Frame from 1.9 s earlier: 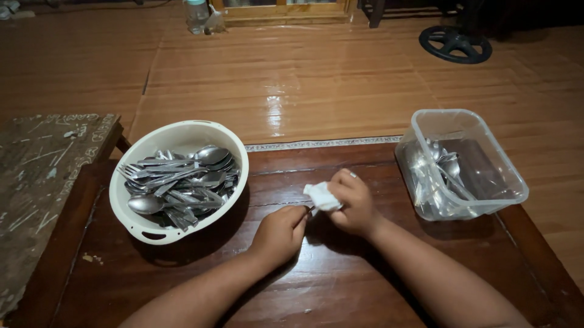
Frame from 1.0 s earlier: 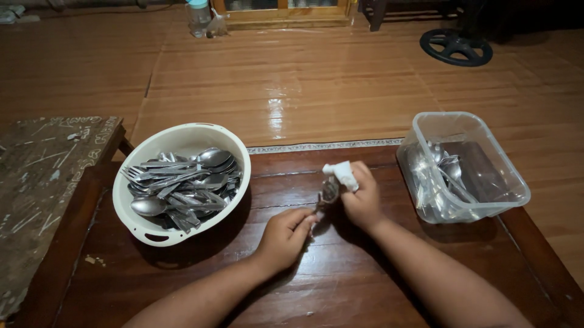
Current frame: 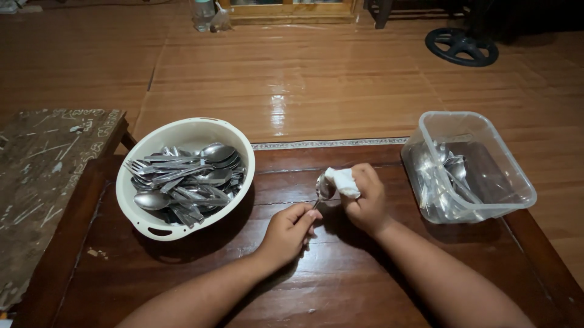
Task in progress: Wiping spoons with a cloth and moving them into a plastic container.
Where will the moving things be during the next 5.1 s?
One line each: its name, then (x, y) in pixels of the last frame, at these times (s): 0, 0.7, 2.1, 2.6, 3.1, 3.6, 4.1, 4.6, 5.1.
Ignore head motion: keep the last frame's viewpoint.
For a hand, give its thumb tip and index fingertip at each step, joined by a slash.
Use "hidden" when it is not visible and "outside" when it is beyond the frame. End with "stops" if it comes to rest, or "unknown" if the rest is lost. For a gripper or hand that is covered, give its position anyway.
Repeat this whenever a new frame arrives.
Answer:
white cloth: (343, 181) (327, 198) (324, 193) (333, 194) (335, 201) (317, 210) (316, 220) (339, 193) (342, 190)
metal spoon: (316, 205) (312, 206) (310, 205) (307, 199) (304, 192) (285, 193) (285, 199) (314, 197) (316, 198)
left hand: (312, 213)/(321, 217) (310, 213)/(318, 220) (307, 211)/(316, 213) (302, 206)/(312, 208) (305, 204)/(310, 201) (301, 200)/(296, 194) (305, 203)/(298, 197) (298, 201)/(295, 197) (298, 207)/(309, 199)
right hand: (338, 185)/(340, 180) (327, 204)/(327, 193) (329, 198)/(329, 186) (335, 196)/(328, 182) (330, 206)/(327, 191) (315, 219)/(307, 207) (315, 233)/(309, 226) (334, 206)/(331, 200) (337, 200)/(334, 195)

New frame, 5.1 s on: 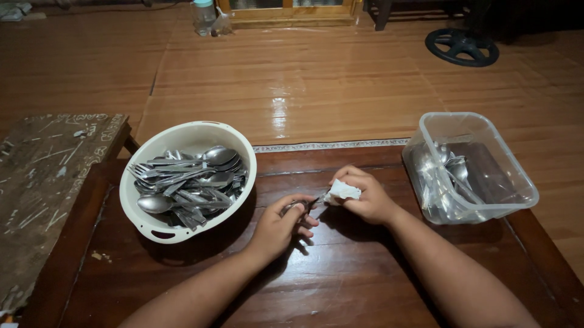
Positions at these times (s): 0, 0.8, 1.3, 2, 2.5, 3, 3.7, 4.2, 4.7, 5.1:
white cloth: (343, 191) (338, 184) (339, 181) (332, 189) (337, 190) (340, 183) (334, 187) (340, 181) (352, 171) (347, 174)
metal spoon: (318, 200) (317, 192) (319, 189) (320, 188) (321, 186) (320, 185) (317, 186) (320, 182) stops
right hand: (339, 201)/(336, 196) (337, 195)/(335, 184) (336, 190)/(337, 180) (329, 197)/(330, 185) (326, 197)/(333, 187) (334, 191)/(336, 182) (338, 197)/(333, 181) (339, 192)/(337, 180) (346, 179)/(349, 175) (346, 187)/(345, 176)

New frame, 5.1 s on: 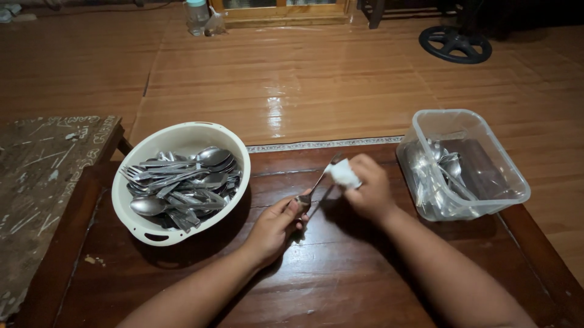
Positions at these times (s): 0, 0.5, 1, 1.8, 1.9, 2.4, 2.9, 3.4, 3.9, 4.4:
white cloth: (344, 174) (348, 169) (348, 168) (323, 203) (339, 180) (342, 174) (354, 162) (362, 155) (359, 157) (354, 166)
metal spoon: (318, 181) (320, 181) (321, 182) (321, 183) (320, 183) (323, 185) (327, 188) (331, 192) (325, 197) (319, 203)
left hand: (293, 200)/(306, 196) (296, 202)/(310, 199) (298, 205)/(311, 204) (296, 204)/(306, 198) (295, 203)/(308, 197) (299, 204)/(311, 197) (302, 209)/(317, 201) (308, 219)/(322, 205) (303, 213)/(325, 214) (313, 226)/(318, 222)
right hand: (343, 186)/(342, 176) (343, 181)/(344, 170) (346, 180)/(345, 168) (323, 210)/(325, 193) (339, 181)/(342, 177) (342, 183)/(343, 171) (355, 175)/(348, 157) (356, 162)/(354, 150) (352, 165)/(350, 154) (345, 174)/(342, 162)

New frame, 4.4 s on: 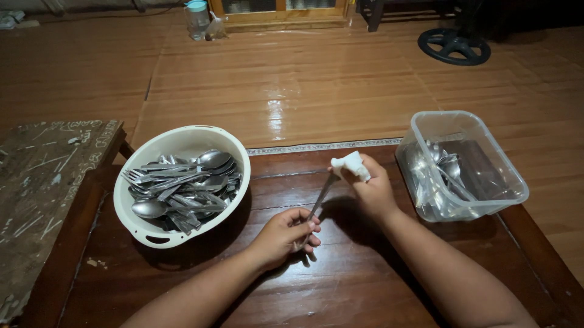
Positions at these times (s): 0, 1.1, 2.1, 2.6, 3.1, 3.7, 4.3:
white cloth: (351, 166) (333, 176) (306, 225) (314, 206) (318, 199) (330, 180) (328, 180)
metal spoon: (318, 203) (313, 209) (299, 202) (303, 209) (302, 207) (306, 204) (316, 215)
left hand: (312, 225)/(316, 222) (313, 225)/(317, 223) (285, 203)/(306, 206) (291, 204)/(309, 218) (286, 203)/(312, 207) (307, 216)/(312, 210) (310, 237)/(329, 220)
right hand: (343, 173)/(340, 162) (335, 187)/(333, 170) (310, 226)/(306, 215) (318, 218)/(314, 197) (318, 209)/(318, 192) (331, 191)/(330, 175) (337, 193)/(328, 175)

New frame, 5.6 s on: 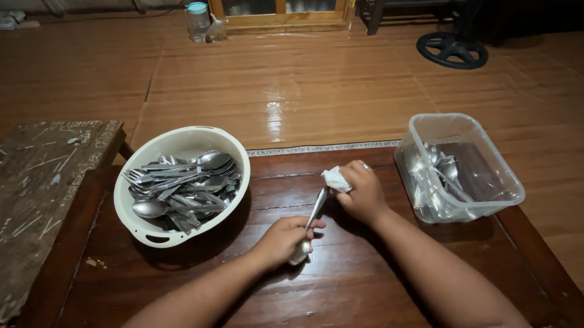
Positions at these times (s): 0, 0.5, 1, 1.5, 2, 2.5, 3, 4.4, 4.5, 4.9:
white cloth: (336, 179) (333, 190) (318, 224) (319, 216) (320, 226) (373, 191) (418, 108) (282, 170) (260, 170) (220, 177)
metal spoon: (312, 216) (311, 217) (306, 223) (305, 222) (306, 226) (357, 182) (401, 114) hidden hidden hidden
left hand: (306, 234)/(323, 227) (305, 235)/(316, 228) (299, 233)/(304, 224) (296, 232)/(298, 226) (304, 230)/(304, 215) (317, 213)/(304, 165) (334, 194)/(325, 144) (175, 167)/(182, 165) (185, 163)/(181, 162) (207, 169)/(198, 162)
right hand: (337, 189)/(335, 175) (333, 199)/(334, 188) (324, 224)/(314, 211) (337, 225)/(319, 207) (335, 237)/(324, 218) (373, 216)/(367, 186) (411, 128)/(413, 116) (305, 167)/(300, 157) (284, 171)/(272, 160) (244, 177)/(235, 172)

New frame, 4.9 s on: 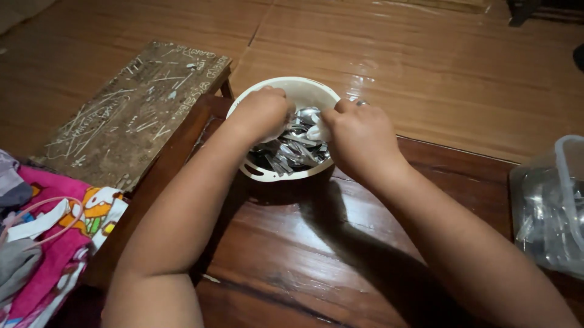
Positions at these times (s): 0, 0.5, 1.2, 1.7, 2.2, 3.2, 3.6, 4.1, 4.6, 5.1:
white cloth: (318, 128) (298, 134) (296, 133) (346, 139) (374, 175) (381, 193) (411, 172) (413, 170) (402, 167) (392, 176)
metal spoon: hidden hidden (262, 139) (264, 113) (367, 150) (363, 160) (385, 155) (386, 177) (383, 183) (378, 184)
left hand: (296, 122)/(288, 114) (274, 145)/(276, 140) (265, 143)/(268, 136) (251, 89)/(248, 86) (367, 131)/(369, 127) (352, 139)/(349, 141) (354, 144)/(355, 144) (376, 188)/(375, 199) (378, 195)/(383, 208) (373, 196)/(379, 207)
right hand: (341, 132)/(335, 125) (323, 139)/(313, 129) (318, 141)/(305, 123) (356, 154)/(350, 130) (381, 179)/(375, 168) (379, 207)/(378, 187) (402, 183)/(407, 165) (407, 183)/(414, 164) (404, 181)/(406, 160) (396, 182)/(395, 170)

